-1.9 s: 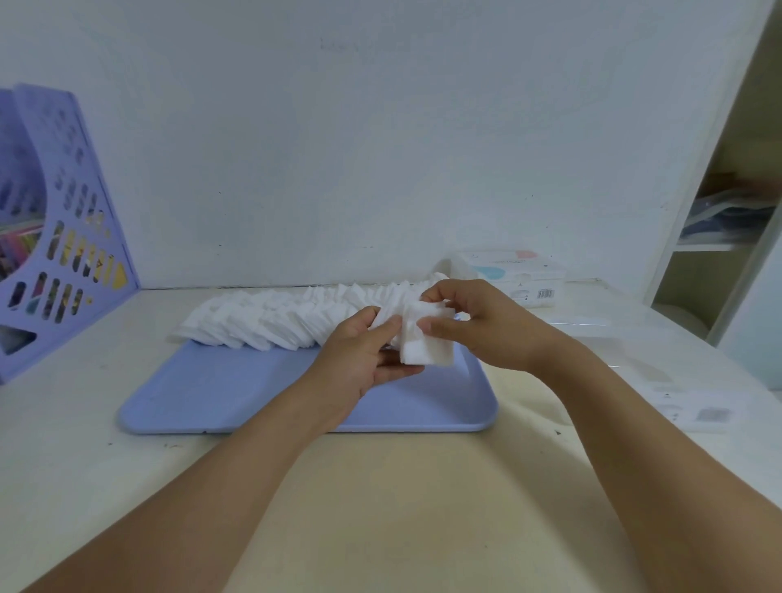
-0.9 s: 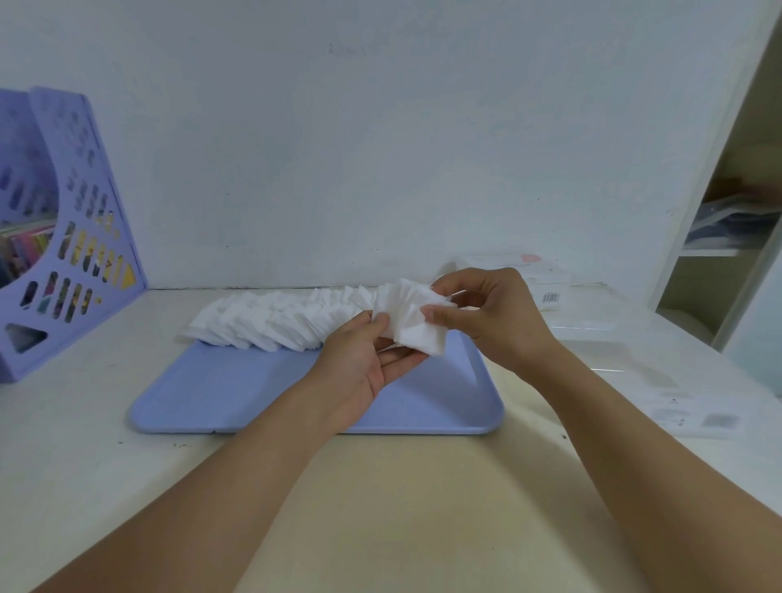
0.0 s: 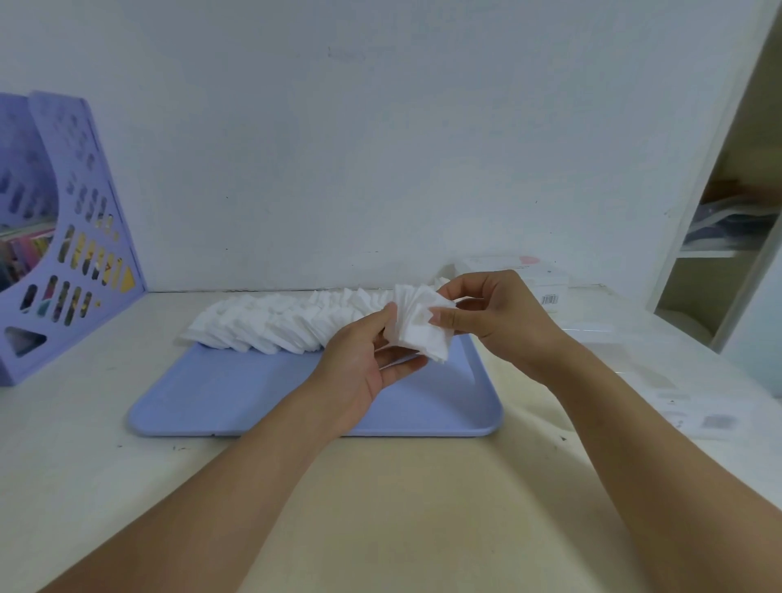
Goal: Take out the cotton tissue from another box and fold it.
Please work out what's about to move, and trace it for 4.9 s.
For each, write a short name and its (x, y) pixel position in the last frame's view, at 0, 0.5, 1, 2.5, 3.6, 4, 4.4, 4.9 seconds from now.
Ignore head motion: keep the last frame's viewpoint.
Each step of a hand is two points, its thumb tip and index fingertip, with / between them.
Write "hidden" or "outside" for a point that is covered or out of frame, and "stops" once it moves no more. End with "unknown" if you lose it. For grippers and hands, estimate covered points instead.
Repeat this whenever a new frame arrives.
stack of white cotton pads: (423, 322) (424, 327) (409, 323) (404, 319) (419, 337) (415, 338) (492, 287) (672, 364)
open clear plastic box: (655, 386) (655, 386) (655, 386) (655, 386) (655, 386) (655, 386) (655, 386) (686, 389)
left hand: (400, 307)/(417, 309) (410, 322)/(417, 318) (407, 323)/(421, 318) (401, 327)/(409, 311) (410, 348)/(427, 335) (404, 343)/(417, 330) (456, 304)/(438, 265) (616, 420)/(580, 401)
right hand: (430, 316)/(433, 307) (435, 301)/(422, 312) (410, 318)/(418, 309) (413, 333)/(427, 330) (392, 329)/(399, 272) (403, 331)/(400, 319) (482, 299)/(493, 287) (639, 358)/(684, 353)

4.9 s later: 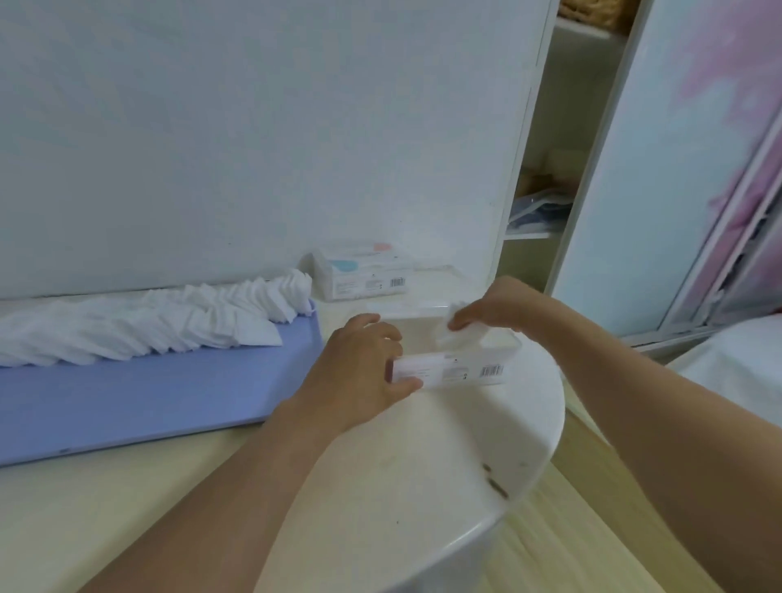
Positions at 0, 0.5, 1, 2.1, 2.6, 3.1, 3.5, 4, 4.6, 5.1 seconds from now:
stack of white cotton pads: (458, 330) (433, 318) hidden (433, 317) stops
stack of white cotton pads: (253, 330) (253, 330) (253, 330) (214, 327) (215, 329) (211, 298) (224, 301) (225, 303) (219, 316) (225, 316)
open clear plastic box: (447, 350) (408, 340) (409, 340) (395, 343) stops
left hand: (421, 381)/(399, 369) (388, 371)/(361, 365) (388, 370)/(363, 361) (183, 360)/(193, 316) (188, 358)/(192, 319) (189, 287)/(211, 301) (213, 337)/(227, 325) (201, 324)/(226, 317) (211, 332)/(228, 321) (210, 325)/(222, 291)
right hand: (448, 327)/(481, 320) (430, 327)/(452, 292) (427, 325)/(435, 302) (203, 335)/(231, 316) (224, 326)/(236, 311) (219, 296)/(217, 283) (234, 296)/(233, 291) (237, 301)/(227, 293) (221, 302)/(225, 278) (210, 310)/(224, 322)

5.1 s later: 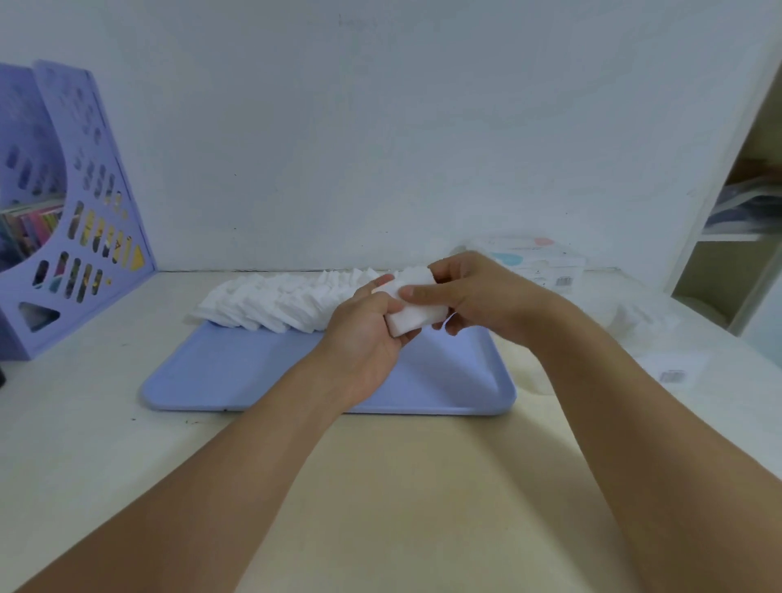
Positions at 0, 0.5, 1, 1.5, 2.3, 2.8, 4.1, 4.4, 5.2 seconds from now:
stack of white cotton pads: (413, 301) (610, 279) (598, 330) (592, 319) (592, 323) (592, 323) (592, 323) (592, 323) hidden
stack of white cotton pads: hidden (396, 313) (396, 313) (396, 313) (353, 307) (369, 310) (386, 285) (391, 287) (542, 271)
open clear plastic box: (635, 355) (635, 355) (615, 351) (609, 350) (599, 348) stops
left hand: (397, 308)/(405, 276) (583, 368)/(551, 326) (576, 366)/(541, 364) (571, 364)/(541, 365) (291, 318)/(314, 285) (348, 342)/(353, 299) (379, 302)/(404, 295) (371, 297)/(403, 296) (513, 293)/(492, 267)
right hand: (404, 292)/(411, 306) (600, 271)/(637, 285) (579, 328)/(617, 311) (584, 340)/(576, 292) (342, 333)/(379, 313) (390, 321)/(390, 300) (397, 292)/(399, 293) (399, 295)/(405, 299) (536, 268)/(545, 272)

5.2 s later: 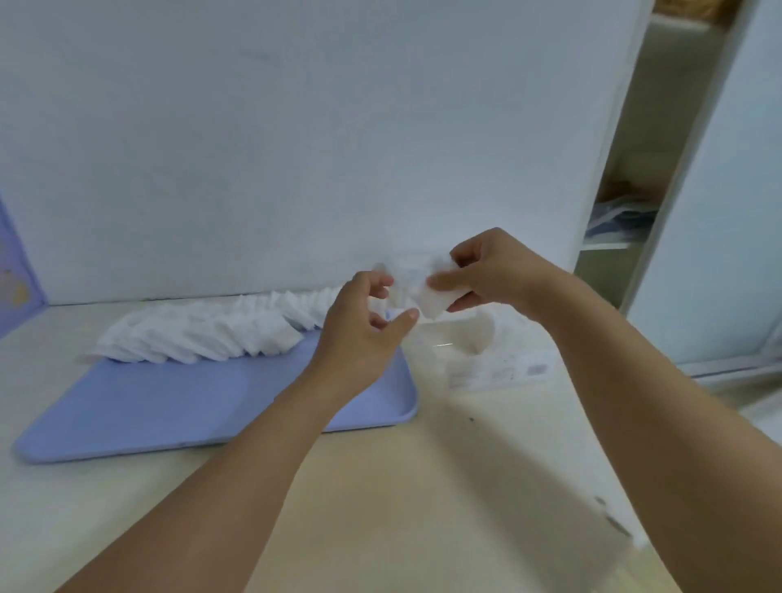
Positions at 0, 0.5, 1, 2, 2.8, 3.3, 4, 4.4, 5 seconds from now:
stack of white cotton pads: (437, 287) (465, 335) (480, 339) (467, 332) (467, 332) hidden hidden hidden hidden
stack of white cotton pads: (275, 334) (275, 334) (275, 334) (224, 333) (252, 324) (323, 302) (351, 322) (358, 321) (357, 320)
left hand: (413, 309)/(394, 287) (462, 365)/(446, 373) (462, 365)/(440, 377) (195, 356)/(209, 316) (238, 356)/(252, 314) (320, 294)/(322, 299) (340, 357)/(344, 313) (336, 355)/(346, 313) (340, 355)/(356, 315)
right hand: (432, 285)/(441, 288) (450, 326)/(477, 299) (469, 335)/(489, 298) (234, 352)/(251, 300) (272, 329)/(266, 305) (337, 310)/(318, 289) (356, 322)/(348, 304) (367, 317)/(358, 298) (363, 317)/(352, 300)

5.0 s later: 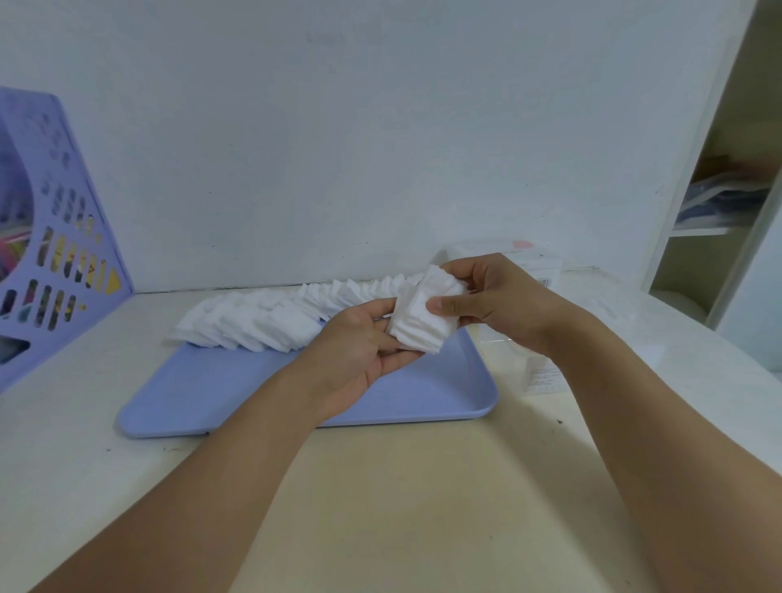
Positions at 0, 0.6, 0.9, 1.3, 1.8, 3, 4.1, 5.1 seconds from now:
stack of white cotton pads: (426, 309) (423, 302) (425, 312) (423, 312) (417, 311) (399, 314) (535, 338) hidden
left hand: (407, 346)/(422, 305) (400, 337)/(413, 305) (413, 338)/(427, 307) (409, 331)/(425, 308) (406, 337)/(421, 311) (395, 313)/(411, 298) (519, 396)/(522, 335) (240, 337)/(250, 302)
right hand: (431, 306)/(420, 289) (439, 288)/(429, 273) (432, 306)/(422, 291) (427, 307)/(422, 290) (421, 314)/(418, 298) (382, 270)/(400, 255) (516, 333)/(553, 287) (286, 356)/(312, 315)

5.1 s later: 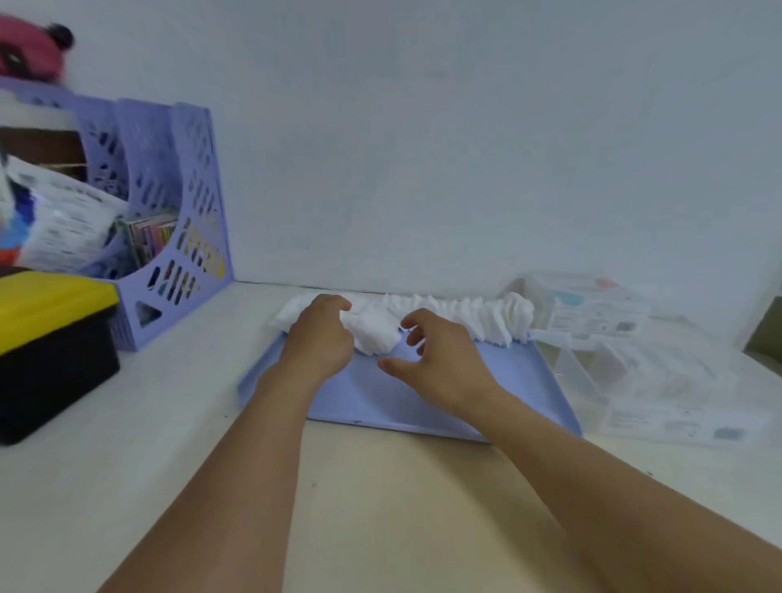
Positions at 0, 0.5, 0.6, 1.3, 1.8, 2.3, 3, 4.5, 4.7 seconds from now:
stack of white cotton pads: (375, 329) (360, 327) (378, 315) (481, 343) (495, 325) (488, 346) (490, 334) (503, 334) (503, 345)
left hand: (332, 335)/(343, 305) (329, 342)/(335, 331) (333, 339)/(332, 323) (476, 323)/(491, 321) (479, 347)/(493, 318) (485, 345)/(502, 323) (467, 335)/(487, 319) (479, 344)/(499, 325) (485, 343)/(500, 321)
right hand: (378, 360)/(401, 326) (373, 337)/(387, 336) (385, 326)/(405, 331) (491, 329)/(493, 322) (534, 300)/(521, 296) (495, 347)/(493, 314) (520, 319)/(514, 313) (529, 314)/(518, 306) (517, 332)/(503, 322)

